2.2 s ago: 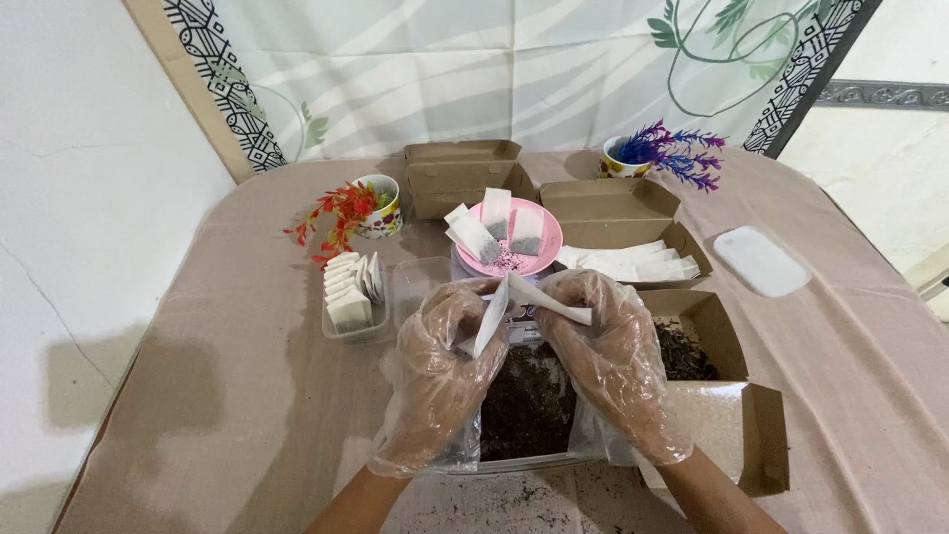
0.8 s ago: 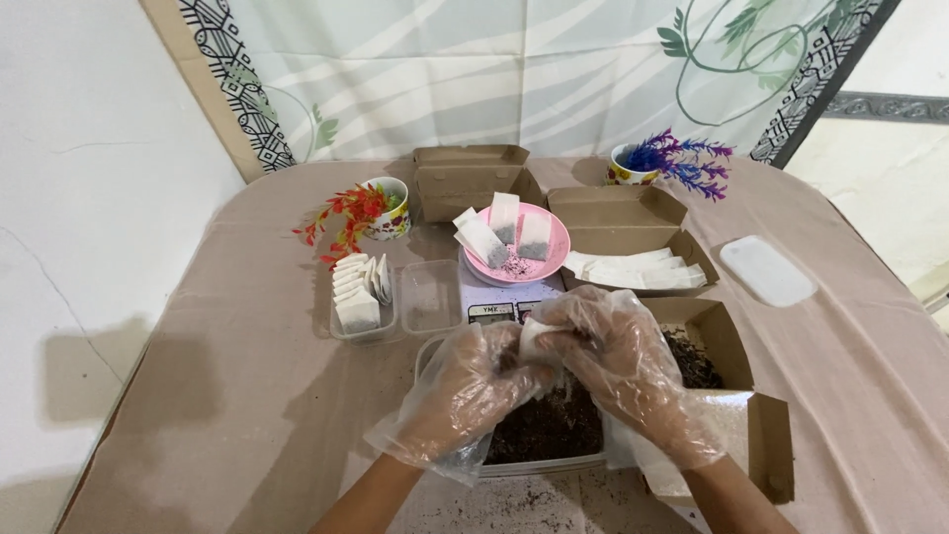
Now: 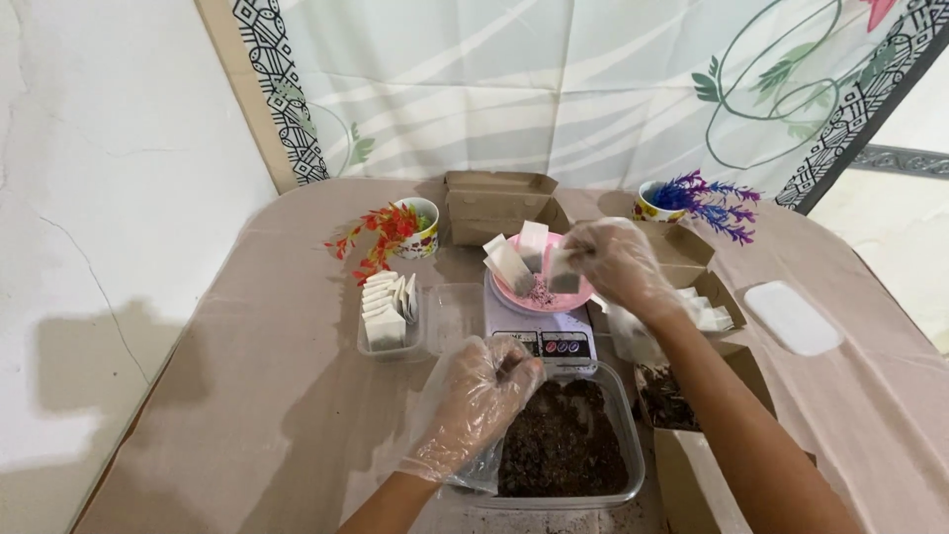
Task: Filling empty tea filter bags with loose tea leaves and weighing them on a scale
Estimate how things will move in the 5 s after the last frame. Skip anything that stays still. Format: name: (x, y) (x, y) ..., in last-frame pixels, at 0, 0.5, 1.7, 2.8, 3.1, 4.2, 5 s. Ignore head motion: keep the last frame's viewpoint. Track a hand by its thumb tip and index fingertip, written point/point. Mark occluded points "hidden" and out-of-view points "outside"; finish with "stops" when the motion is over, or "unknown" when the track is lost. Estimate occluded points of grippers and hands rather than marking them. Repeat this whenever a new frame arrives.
filled white tea bag: (564, 270) (540, 266) (537, 273) stops
filled white tea bag: (532, 245) (532, 245) (532, 245) (529, 235) (527, 231) (534, 331) (542, 355)
left hand: (540, 360)/(525, 390) (519, 367)/(528, 370) (537, 361)/(529, 385) (528, 360)/(522, 374) (530, 359)/(523, 380) (528, 336)/(538, 331) (533, 338)/(535, 348)
right hand: (566, 255)/(560, 255) (552, 243)/(542, 237) (621, 264)/(612, 288) (532, 235)/(541, 229) (536, 211)/(534, 222) (543, 332)/(545, 317) (551, 337)/(545, 340)

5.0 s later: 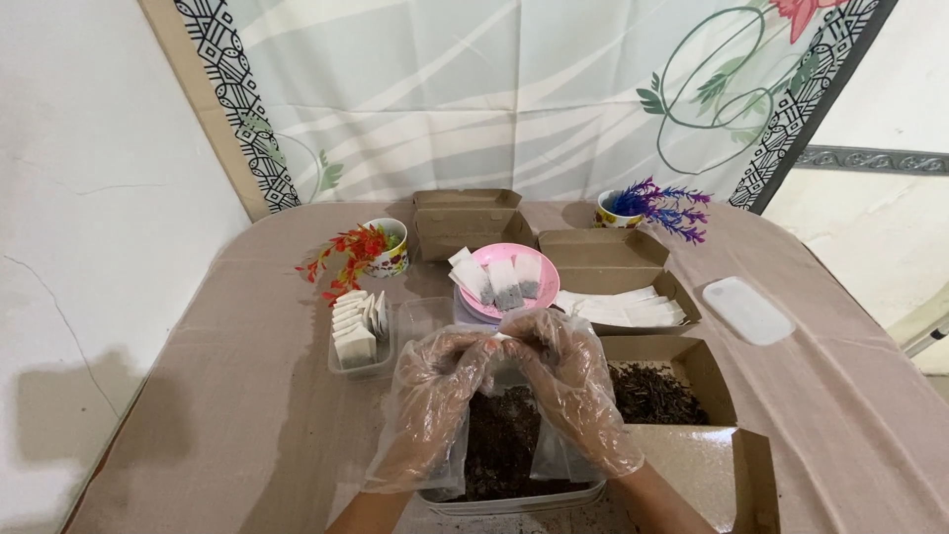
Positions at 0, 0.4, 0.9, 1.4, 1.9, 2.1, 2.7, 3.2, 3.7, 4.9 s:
filled white tea bag: (498, 356) (499, 357) (501, 351) (508, 356) (507, 360) (496, 355) (432, 298) (391, 313) hidden hidden
filled white tea bag: (473, 280) (473, 280) (473, 280) (473, 280) (473, 280) (473, 280) (473, 280) (473, 280) (473, 280) (466, 257)
left hand: (493, 341)/(497, 351) (485, 343)/(486, 345) (501, 350)/(502, 339) (494, 357)/(496, 337) (503, 354)/(505, 347) (506, 355)/(513, 338) (402, 321)/(399, 314) (356, 284)/(351, 291) (345, 280)/(342, 290) (367, 276)/(372, 281)
right hand: (507, 339)/(502, 343) (505, 340)/(501, 346) (507, 341)/(495, 342) (512, 349)/(497, 333) (506, 347)/(501, 336) (508, 322)/(510, 323) (447, 284)/(451, 281) (426, 283)/(425, 289) (401, 313)/(417, 315) (456, 278)/(447, 266)

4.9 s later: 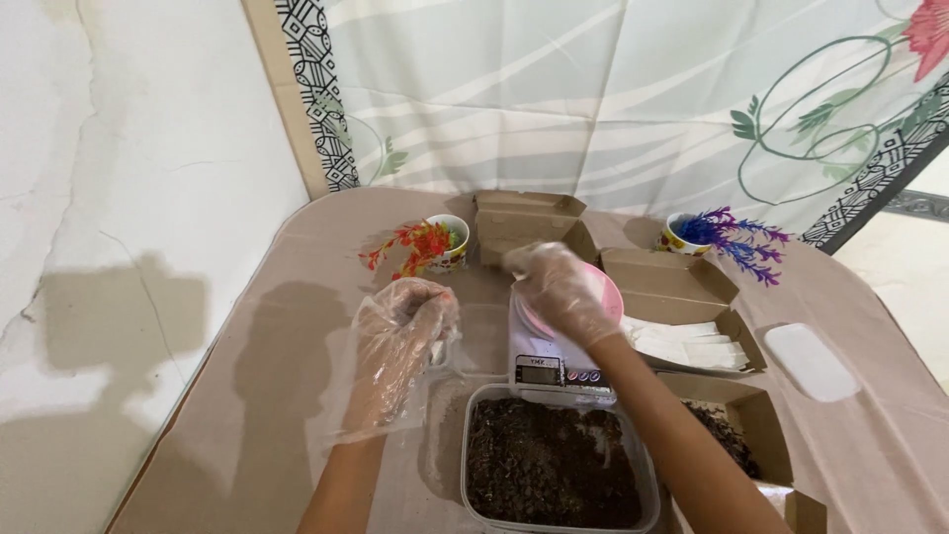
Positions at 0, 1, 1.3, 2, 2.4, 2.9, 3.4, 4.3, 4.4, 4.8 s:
filled white tea bag: (531, 270) (552, 291) (583, 322) (606, 341) (596, 339) (607, 348) (618, 343) (628, 357) stops
left hand: (452, 299)/(455, 303) (554, 321)/(525, 279) (563, 332)/(568, 355) (565, 357)/(574, 359) (599, 335)/(581, 336) (601, 315)/(587, 322) (606, 331)/(608, 326) (603, 337)/(605, 332) (609, 335)/(604, 317) (617, 352)/(617, 325)
right hand: (513, 285)/(505, 271) (537, 277)/(540, 280) (576, 308)/(575, 304) (592, 332)/(598, 313) (579, 330)/(599, 324) (603, 322)/(599, 323) (607, 330)/(603, 322) (619, 335)/(618, 339) (618, 338)/(614, 333) (626, 340)/(616, 327)

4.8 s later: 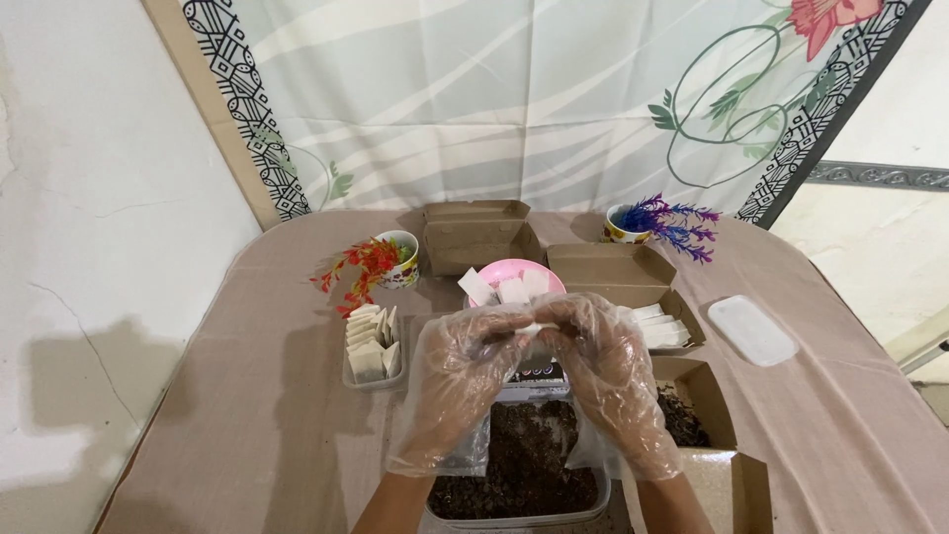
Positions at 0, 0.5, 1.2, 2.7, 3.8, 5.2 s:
filled white tea bag: (534, 343) (526, 348) (392, 324) hidden hidden hidden
filled white tea bag: (477, 288) (477, 288) (477, 288) (465, 253) (503, 317) (528, 336)
left hand: (536, 339)/(535, 314) (522, 342)/(532, 338) (387, 337)/(388, 339) (388, 310)/(388, 314) (507, 330)/(507, 329) (540, 335)/(532, 320)
right hand: (547, 327)/(539, 316) (535, 332)/(539, 318) (447, 326)/(449, 310) (461, 283)/(458, 260) (508, 314)/(531, 300) (526, 325)/(524, 328)

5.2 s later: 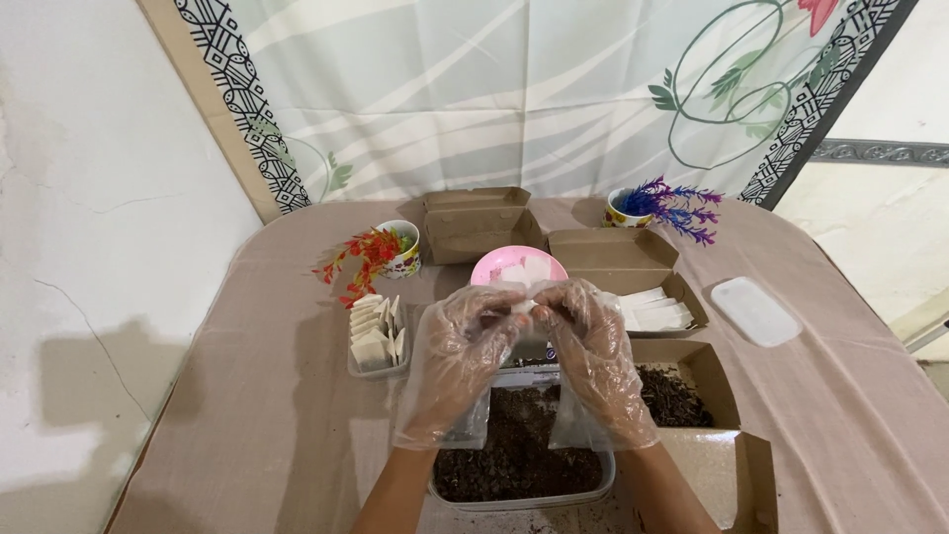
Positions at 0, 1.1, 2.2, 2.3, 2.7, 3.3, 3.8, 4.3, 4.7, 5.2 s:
filled white tea bag: (513, 277) (513, 277) (513, 277) (513, 277) (515, 282) (517, 286) (517, 288) (507, 299) (506, 313) (520, 332)
filled white tea bag: (526, 319) (525, 328) (427, 287) (427, 289) hidden hidden hidden (430, 306) stops
left hand: (538, 317)/(530, 302) (534, 319)/(524, 308) (400, 273)/(401, 286) (398, 270)/(397, 286) (413, 275)/(410, 292) (420, 283)/(418, 293) (424, 284)/(426, 297) (503, 351)/(482, 288) (524, 334)/(516, 334) (537, 308)/(524, 324)
right hand: (525, 308)/(523, 312) (525, 322)/(525, 313) (423, 285)/(434, 297) (418, 276)/(434, 292) (446, 260)/(459, 270) (512, 298)/(521, 275) (507, 285)/(516, 280) (503, 299)/(526, 298) (510, 313)/(524, 283) (504, 326)/(517, 320)

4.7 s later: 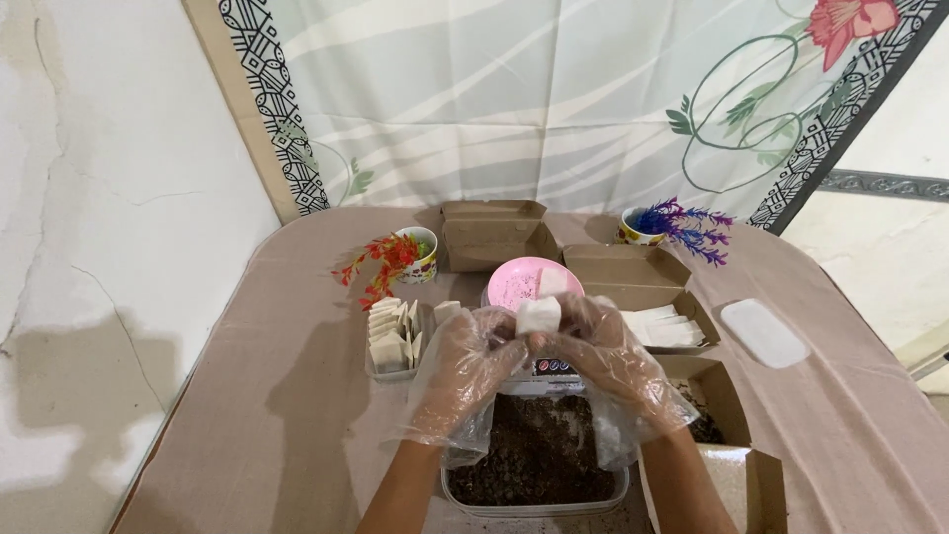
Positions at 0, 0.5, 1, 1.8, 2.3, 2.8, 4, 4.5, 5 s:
filled white tea bag: (538, 320) (555, 339) (559, 354) (567, 340) (565, 340) (559, 337) (548, 345) (454, 313) hidden
left hand: (548, 344)/(539, 343) (563, 318)/(547, 334) (549, 323)/(546, 315) (560, 327)/(556, 316) (550, 342)/(552, 336) (560, 322)/(547, 314) (544, 341)/(546, 337) (450, 287)/(450, 295) (441, 282)/(438, 294)
right hand: (533, 323)/(546, 294) (529, 334)/(541, 330) (546, 326)/(544, 316) (548, 319)/(544, 325) (576, 315)/(550, 324) (548, 326)/(545, 314) (562, 314)/(578, 318) (469, 304)/(475, 311) (455, 289)/(475, 298)

